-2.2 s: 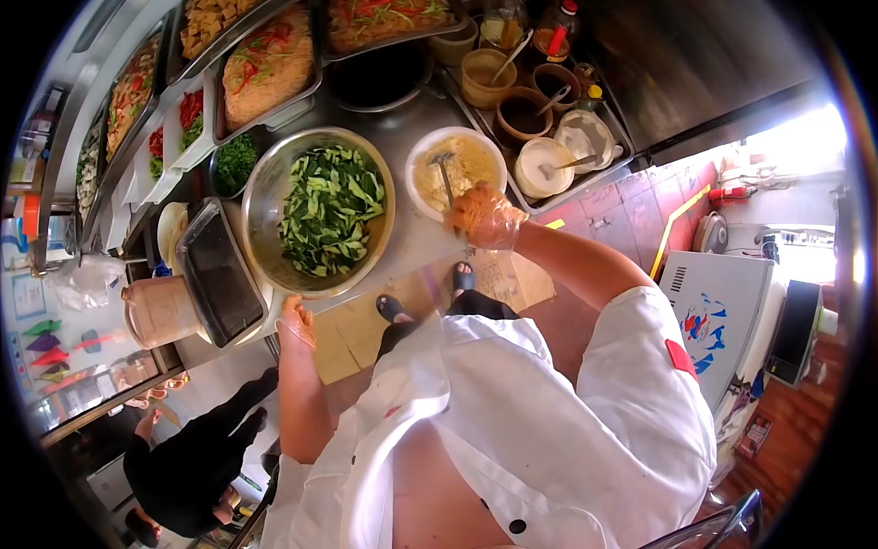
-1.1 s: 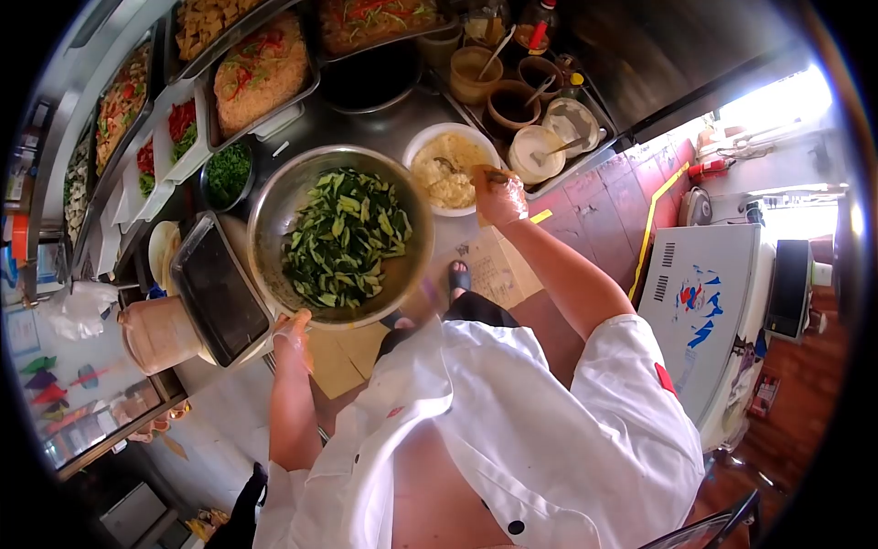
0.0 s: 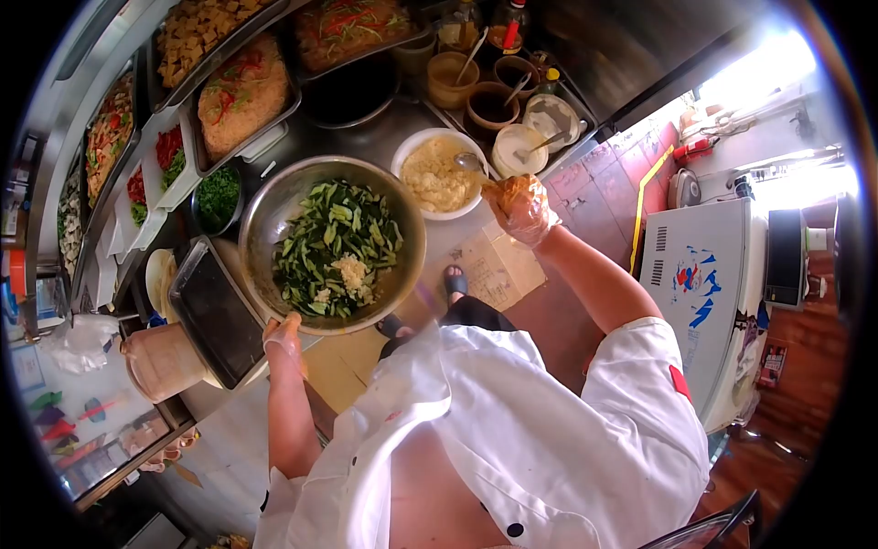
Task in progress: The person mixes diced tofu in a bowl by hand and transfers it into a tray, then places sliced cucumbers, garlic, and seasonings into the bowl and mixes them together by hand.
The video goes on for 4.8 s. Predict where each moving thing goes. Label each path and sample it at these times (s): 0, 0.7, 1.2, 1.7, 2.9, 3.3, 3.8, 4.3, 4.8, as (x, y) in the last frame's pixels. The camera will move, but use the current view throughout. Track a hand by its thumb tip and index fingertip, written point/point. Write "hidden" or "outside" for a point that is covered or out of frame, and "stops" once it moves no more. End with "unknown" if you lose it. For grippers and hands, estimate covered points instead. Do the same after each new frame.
large steel mixing bowl of cucumbers: (332, 244) (334, 245) (333, 244) (332, 244) (328, 221) (321, 224) stops
long-handled metal serving spoon: (487, 174) (482, 169) (470, 158) (484, 177) (460, 210) stops
left hand: (295, 315)/(290, 318) (299, 316)/(290, 311) (296, 316)/(290, 313) (293, 315)/(290, 317) (274, 274)/(272, 276) (267, 282)/(260, 274) (267, 265)/(281, 243) (427, 190)/(422, 185) (487, 144)/(475, 149)
right hand: (487, 193)/(498, 198) (490, 167)/(488, 176) (476, 182)/(472, 175) (489, 167)/(483, 174) (477, 204)/(460, 184) (296, 260)/(285, 243) (350, 220)/(360, 203) (620, 178)/(603, 181) (648, 188)/(634, 188)

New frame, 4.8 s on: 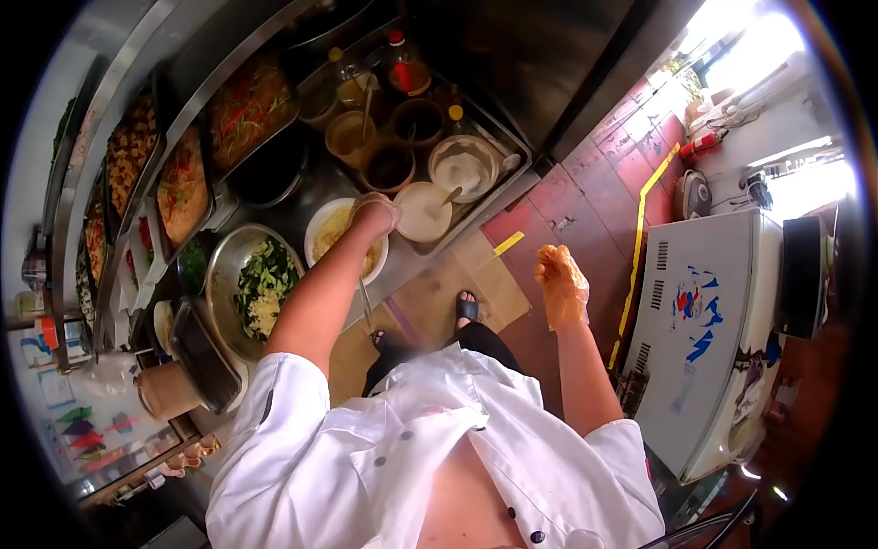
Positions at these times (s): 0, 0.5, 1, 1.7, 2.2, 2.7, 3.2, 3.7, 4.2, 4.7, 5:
round tub of white seasoning: (421, 211) (370, 232) (232, 314) (230, 316) (215, 314) (213, 318) (223, 324) (237, 327) (215, 333) (192, 337) (197, 339)
small metal seasoning spoon: (447, 200) (396, 218) (339, 251) (282, 286) (265, 262) (259, 247) (246, 286) (284, 293) (258, 264) (250, 268) (243, 261)
left hand: (390, 206)/(382, 212) (330, 248)/(331, 250) (215, 324)/(218, 331) (211, 321)/(212, 324) (202, 326)/(206, 331) (200, 334)/(205, 336) (209, 339)/(214, 342) (217, 336)/(220, 340) (204, 349)/(207, 351) (187, 359)/(189, 357) (190, 359)/(192, 359)
right hand: (562, 249)/(547, 248) (387, 219)/(394, 211) (226, 311)/(219, 306) (245, 302)/(248, 302) (235, 269)/(242, 274) (223, 258)/(232, 256) (208, 306)/(212, 298) (256, 311)/(256, 303) (220, 276)/(232, 277) (218, 276)/(230, 283) (214, 272)/(222, 276)

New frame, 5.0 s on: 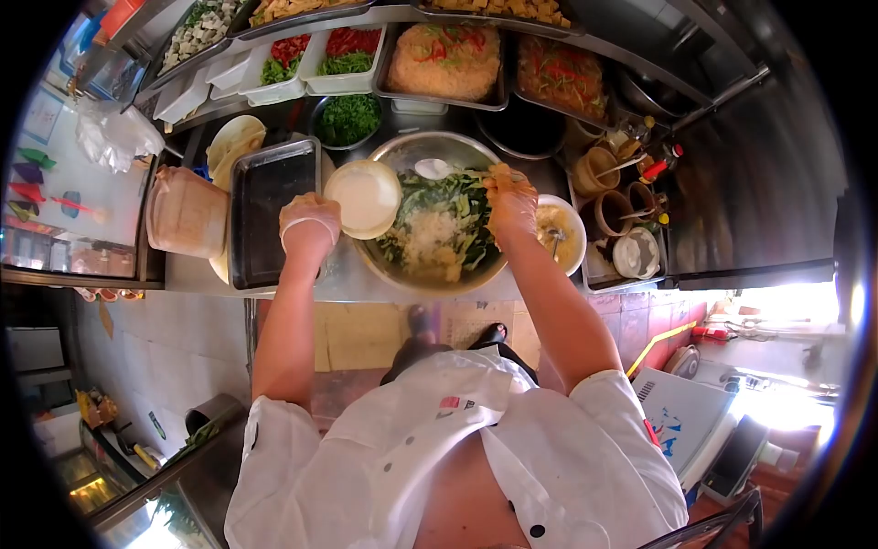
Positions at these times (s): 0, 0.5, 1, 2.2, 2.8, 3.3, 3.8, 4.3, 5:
round tub of white seasoning: (362, 199) (446, 208) (590, 243) (612, 262) stops
small metal seasoning spoon: (451, 170) (465, 205) (658, 252) (647, 264) (637, 263) (519, 219) (637, 241) (644, 257) (615, 240)
left hand: (323, 213)/(319, 213) (408, 211)/(402, 215) (567, 233)/(560, 234) (611, 244)/(606, 234) (566, 238)/(563, 231) (432, 224)/(425, 220) (411, 211)/(410, 208) (477, 207)/(476, 207) (452, 207)/(456, 212)
right hand: (500, 168)/(490, 176) (502, 229)/(499, 214) (682, 267)/(676, 264) (672, 272)/(667, 270) (661, 273)/(655, 280) (574, 235)/(569, 233) (660, 254)/(654, 251) (661, 263)/(657, 261) (653, 252)/(646, 254)

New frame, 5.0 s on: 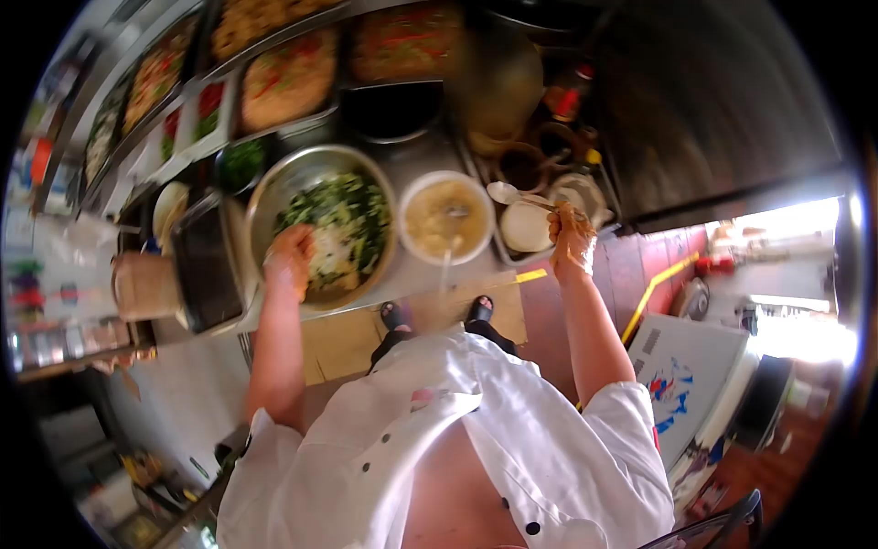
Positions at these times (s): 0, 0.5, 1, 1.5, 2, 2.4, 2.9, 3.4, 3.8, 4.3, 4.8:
large steel mixing bowl of cucumbers: (322, 228) (322, 228) (322, 228) (322, 228) (322, 228) (318, 227) (327, 224) (370, 209) (411, 192) (416, 181) (416, 180)
small metal seasoning spoon: (523, 199) (448, 188) (552, 226) stops
small metal sauce ladle: (552, 158) (552, 158) (552, 158) (552, 158) (548, 161) (546, 163) (543, 166) (522, 177) (534, 167) (545, 165) (531, 166)
left hand: (298, 228)/(306, 230) (269, 251)/(276, 250) (373, 213)/(371, 208) (525, 137)/(519, 134) (466, 165)/(461, 163) (281, 272)/(270, 278) (287, 289)/(289, 286) (310, 271)/(310, 269) (353, 233)/(353, 229) (365, 226)/(361, 218) (367, 217)/(362, 212)
right hand: (561, 203)/(553, 207) (464, 204)/(462, 202) (563, 226)/(577, 219) (630, 245)/(632, 238) (617, 209)/(617, 200) (545, 155)/(559, 143) (544, 160)/(554, 161) (537, 183)/(537, 173) (558, 166)/(561, 166) (570, 159)/(572, 161) (548, 177)/(539, 171)

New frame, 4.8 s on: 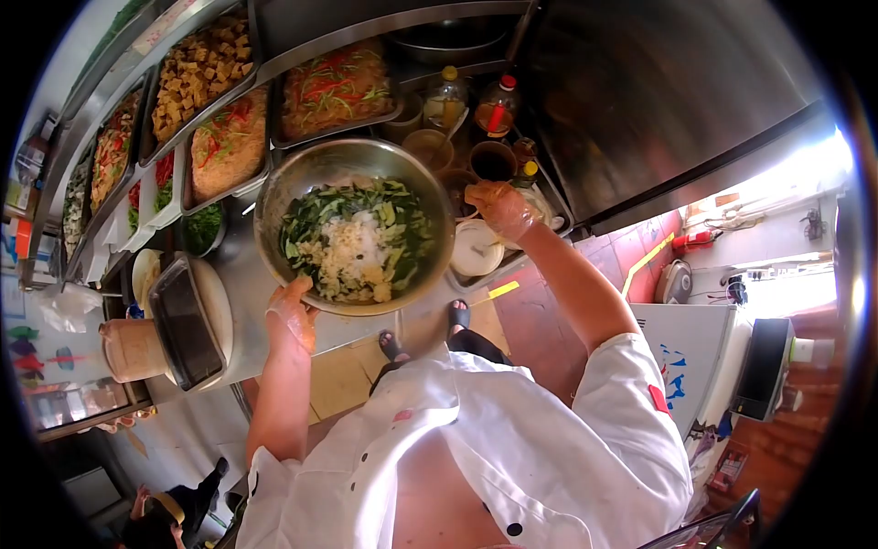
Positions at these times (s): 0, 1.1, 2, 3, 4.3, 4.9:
small metal sauce ladle: (462, 196) (463, 182) (469, 204) (453, 188) (498, 173) (412, 197)
right hand: (480, 206)/(470, 201) (485, 179)/(490, 178) (485, 202)/(483, 199) (487, 193)/(490, 183) (504, 195)/(506, 185) (444, 213)/(440, 193)

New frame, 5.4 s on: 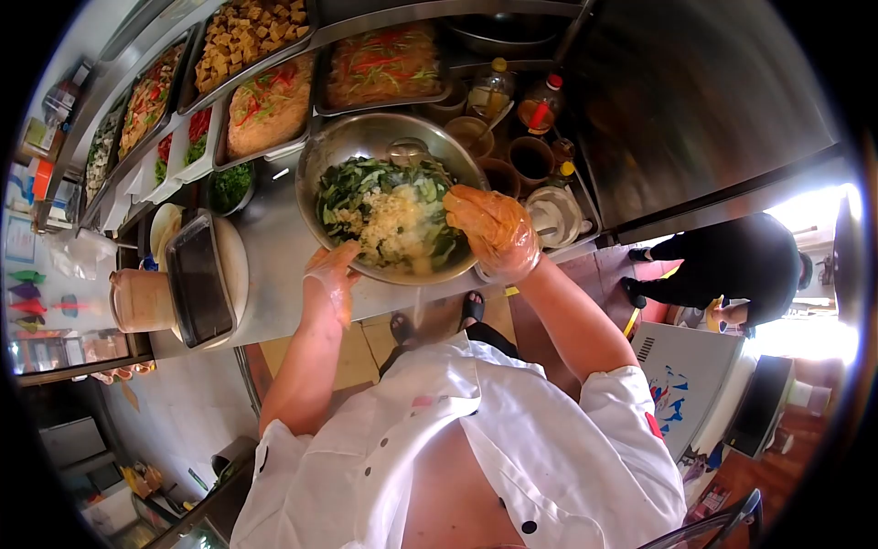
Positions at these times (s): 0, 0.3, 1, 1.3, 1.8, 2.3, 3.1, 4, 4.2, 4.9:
large steel mixing bowl of cucumbers: (392, 199) (394, 198) (396, 198) (401, 197) (407, 197) (401, 196) (395, 197) (314, 260) (297, 273) (307, 260)
small metal sauce ladle: (423, 167) (420, 168) (426, 181) (495, 167) (542, 168) (543, 155) (416, 189) (328, 252) (319, 239) (509, 191)
left hand: (351, 244)/(349, 241) (353, 243)/(349, 238) (351, 246)/(348, 240) (352, 245)/(348, 238) (350, 244)/(345, 237) (352, 243)/(349, 240) (351, 246)/(351, 242) (281, 332)/(284, 319) (273, 338)/(276, 331) (263, 314)/(248, 314)
right hand: (470, 220)/(450, 200) (456, 224)/(446, 203) (460, 232)/(448, 217) (521, 198)/(518, 183) (550, 173)/(552, 167) (562, 159)/(568, 149) (462, 237)/(444, 224) (361, 269)/(351, 253) (364, 232)/(360, 228) (523, 197)/(521, 191)

